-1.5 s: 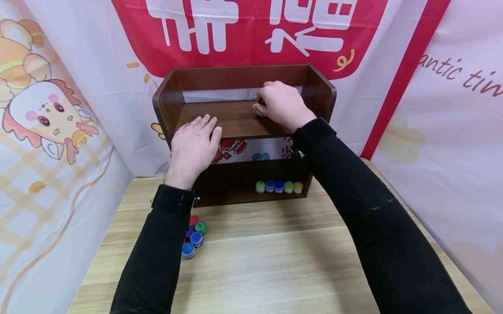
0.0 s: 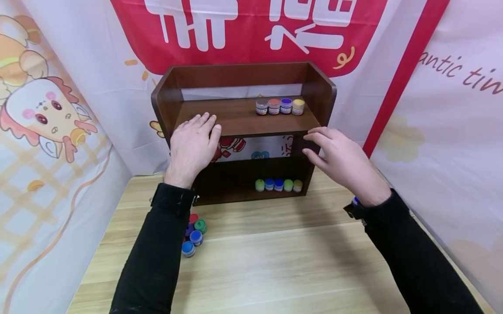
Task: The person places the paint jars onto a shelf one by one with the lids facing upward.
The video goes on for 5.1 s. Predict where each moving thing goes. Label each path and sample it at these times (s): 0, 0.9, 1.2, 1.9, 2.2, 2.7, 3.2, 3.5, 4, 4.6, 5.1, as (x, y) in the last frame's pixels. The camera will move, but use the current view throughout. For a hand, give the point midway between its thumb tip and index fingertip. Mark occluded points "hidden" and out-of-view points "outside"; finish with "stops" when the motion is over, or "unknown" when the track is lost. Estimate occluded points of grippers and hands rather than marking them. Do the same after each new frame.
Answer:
dark blue-lidded paint jar: (355, 201) (355, 201) (355, 201) (357, 203) (357, 204) (358, 205) (352, 200) (341, 189) (320, 169) (289, 140) (264, 115)
right hand: (301, 148) (334, 178) (340, 190) (350, 204) (349, 202) (348, 202) (344, 199) (332, 189) (312, 169) (282, 140) (256, 117)

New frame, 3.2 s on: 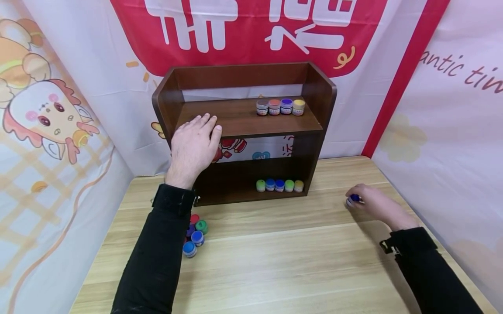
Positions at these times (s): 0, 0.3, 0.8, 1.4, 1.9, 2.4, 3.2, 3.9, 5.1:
dark blue-lidded paint jar: (353, 201) (341, 189) (320, 170) (288, 141) (264, 115) (251, 103) (250, 108) stops
right hand: (345, 199) (333, 189) (313, 170) (283, 141) (256, 118) (243, 108) (242, 108) (267, 115) (277, 124)

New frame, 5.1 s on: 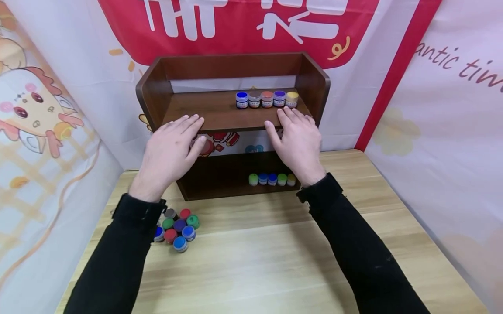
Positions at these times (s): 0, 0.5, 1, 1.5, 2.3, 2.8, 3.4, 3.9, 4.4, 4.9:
brown-lidded paint jar: hidden (155, 221) (155, 221) (154, 221) (162, 207) (193, 196) (223, 182) (236, 178) (243, 179) (244, 179)
left hand: (202, 130) (181, 165) (159, 214) (155, 219) (164, 208) (196, 197) (225, 182) (237, 179) (243, 179) (242, 176)

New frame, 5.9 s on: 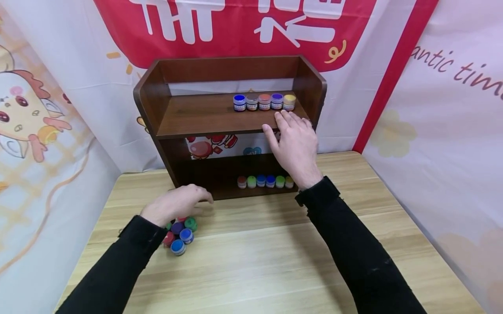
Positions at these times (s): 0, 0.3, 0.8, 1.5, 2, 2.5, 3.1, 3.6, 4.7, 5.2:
green-lidded paint jar: (191, 224) (191, 224) (193, 223) (205, 217) (213, 209) (224, 191) (229, 182) stops
left hand: (205, 209) (194, 225) (194, 226) (208, 219) (215, 213) (224, 194) (229, 184) (234, 182) (201, 203) (187, 217)

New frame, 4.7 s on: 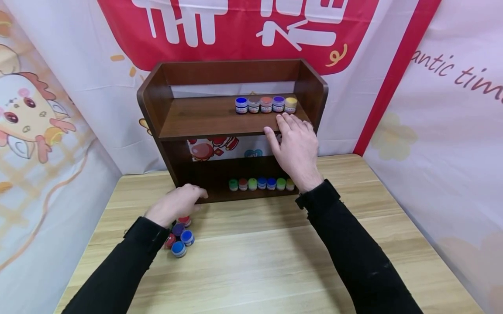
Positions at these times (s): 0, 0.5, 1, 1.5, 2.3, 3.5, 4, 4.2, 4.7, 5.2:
red-lidded paint jar: (186, 221) (186, 219) (191, 218) (203, 201) (217, 187) (224, 185) stops
left hand: (202, 204) (188, 219) (192, 219) (204, 204) (218, 188) (219, 186) (209, 199) (206, 204) (193, 227) (190, 240)

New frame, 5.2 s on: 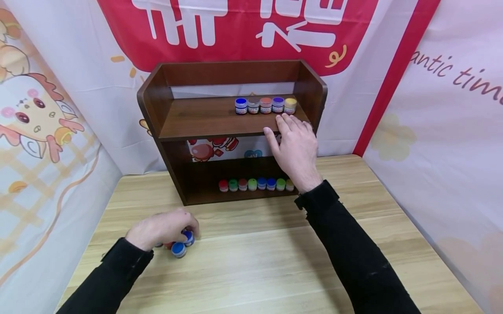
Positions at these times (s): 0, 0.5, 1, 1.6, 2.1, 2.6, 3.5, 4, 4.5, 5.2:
blue-lidded paint jar: (188, 237) (195, 232) (197, 228) (206, 202) (210, 187) (212, 186) stops
left hand: (190, 240) (198, 234) (200, 231) (209, 203) (211, 187) (212, 186) (211, 188) (199, 206) (186, 225) (184, 232)

